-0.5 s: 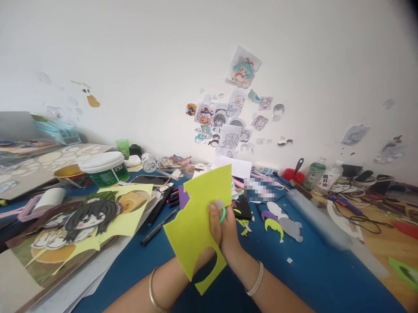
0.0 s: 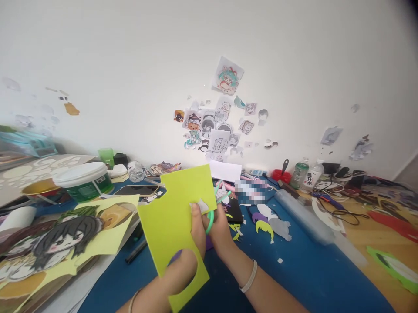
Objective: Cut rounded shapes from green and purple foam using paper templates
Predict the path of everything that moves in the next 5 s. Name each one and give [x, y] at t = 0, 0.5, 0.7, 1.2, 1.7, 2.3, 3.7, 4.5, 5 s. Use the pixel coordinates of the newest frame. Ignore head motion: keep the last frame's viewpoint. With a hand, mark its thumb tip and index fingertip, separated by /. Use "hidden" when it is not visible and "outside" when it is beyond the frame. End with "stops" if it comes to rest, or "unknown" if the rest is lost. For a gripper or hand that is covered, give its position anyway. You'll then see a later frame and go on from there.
green-handled scissors: [211, 217] [218, 211] [220, 212] [220, 208] [219, 209] [219, 206] [217, 214] stops
lime green foam sheet: [175, 222] [175, 196] [175, 194] [190, 192] [188, 191] [198, 172] [211, 180] stops
small white paper template: [202, 206] [197, 197] [199, 196] [202, 200] [201, 201] [201, 195] [201, 199] stops
left hand: [192, 203]/[184, 198] [196, 189]/[195, 210] [199, 189]/[204, 208] [211, 197]/[201, 221] [212, 198]/[201, 222] [211, 197]/[207, 202] [209, 203]/[205, 209] stops
right hand: [200, 210]/[203, 198] [221, 221]/[214, 223] [221, 221]/[215, 224] [216, 215]/[215, 220] [212, 217]/[211, 217] [214, 215]/[210, 215] [212, 225]/[210, 221] [212, 223]/[209, 218] [212, 222]/[209, 217]

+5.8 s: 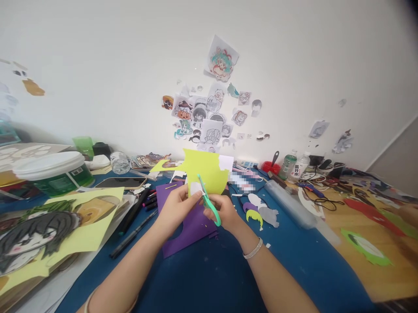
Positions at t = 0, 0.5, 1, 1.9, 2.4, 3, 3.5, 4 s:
lime green foam sheet: [203, 168] [203, 167] [199, 168] [186, 172] [181, 176] [182, 179] [179, 186] hidden
small white paper template: [195, 188] [197, 191] [199, 192] [201, 201] [201, 201] [204, 201] [207, 201] hidden
left hand: [204, 191]/[200, 197] [204, 190]/[200, 195] [203, 190]/[200, 195] [200, 192]/[195, 205] [199, 191]/[183, 211] [200, 191]/[201, 197] [200, 191]/[196, 184] unknown

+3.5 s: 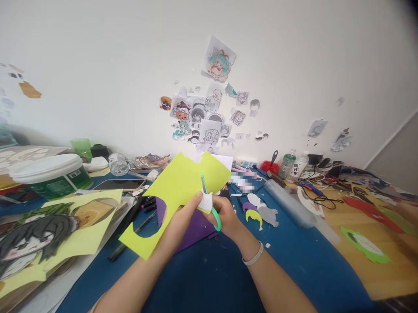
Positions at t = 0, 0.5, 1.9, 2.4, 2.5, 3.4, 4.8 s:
lime green foam sheet: [177, 187] hidden [182, 184] [184, 182] [184, 183] [204, 170] [209, 185]
small white paper template: [206, 202] hidden [195, 209] [195, 210] [194, 210] [191, 193] [188, 196]

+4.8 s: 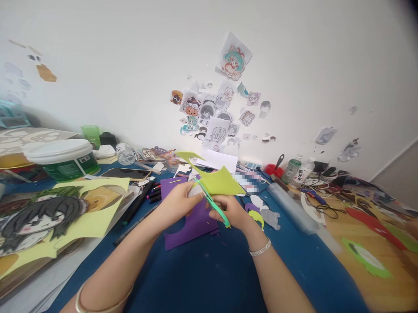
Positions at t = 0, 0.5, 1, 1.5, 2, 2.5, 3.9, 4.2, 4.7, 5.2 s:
lime green foam sheet: [217, 181] [218, 181] [220, 179] [218, 174] [219, 173] [220, 174] [224, 182] [225, 184] [227, 193] [225, 194]
left hand: [207, 193]/[200, 198] [206, 191]/[199, 195] [208, 192]/[200, 195] [209, 190]/[199, 194] [208, 186]/[201, 193] [208, 190]/[200, 195] [208, 192]/[203, 196] [207, 189]/[203, 189] [207, 191]/[204, 199] [205, 187]/[200, 197]
right hand: [207, 215]/[207, 212] [208, 215]/[208, 212] [208, 214]/[207, 212] [206, 212]/[204, 209] [206, 210]/[204, 206] [204, 211]/[203, 208] [205, 208]/[205, 208] [206, 208]/[204, 204] [207, 209]/[205, 208] [205, 210]/[205, 208]

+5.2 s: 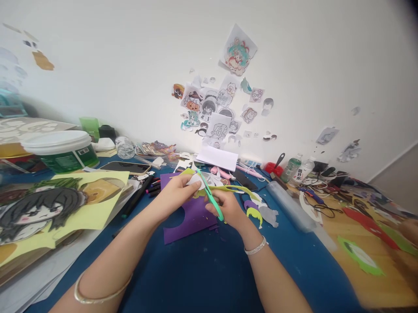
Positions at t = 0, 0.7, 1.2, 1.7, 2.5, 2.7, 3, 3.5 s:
green-handled scissors: [210, 196] [212, 196] [210, 196] [210, 197] [220, 188] [223, 186] [214, 196] [224, 189]
lime green foam sheet: [226, 190] [219, 190] [198, 197] [197, 198] [189, 183] stops
small white paper template: [196, 181] [198, 181] [199, 183] [198, 186] [206, 193] [209, 191] [208, 190] [208, 183]
left hand: [206, 183]/[200, 193] [206, 181]/[202, 190] [206, 182]/[198, 191] [206, 186]/[199, 194] [210, 195]/[199, 199] [211, 191]/[203, 195] [211, 186]/[209, 200] [210, 180]/[209, 194]
right hand: [205, 206]/[205, 204] [204, 204]/[205, 203] [202, 204]/[203, 203] [202, 205]/[202, 204] [209, 195]/[213, 184] [213, 191]/[215, 183] [217, 195]/[210, 188] [211, 193]/[216, 185]

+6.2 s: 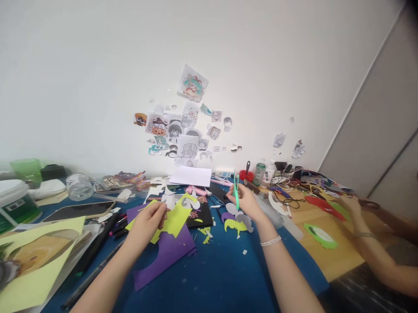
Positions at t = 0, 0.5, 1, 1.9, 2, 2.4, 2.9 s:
green-handled scissors: [236, 191] [178, 211] [196, 196] [187, 205] [189, 205] [199, 197] [197, 197]
lime green foam sheet: [171, 217] [159, 224] [176, 202] [193, 202] stops
small white paper template: hidden [146, 206] [141, 199] [178, 211] [176, 214] [185, 203] [183, 205]
purple foam sheet: [167, 246] [167, 246] [167, 246] [167, 246] [167, 246] [164, 233] [170, 217]
left hand: [168, 203]/[166, 216] [145, 206]/[144, 215] [141, 200]/[144, 206] [173, 210]/[177, 213] [171, 211]/[175, 212] [166, 249]/[151, 253] [168, 227]/[164, 230]
right hand: [230, 197]/[229, 191] [186, 218]/[179, 207] [197, 203]/[196, 192] [179, 211]/[181, 202] [180, 211]/[184, 200] [189, 202]/[194, 192] [187, 203]/[193, 193]

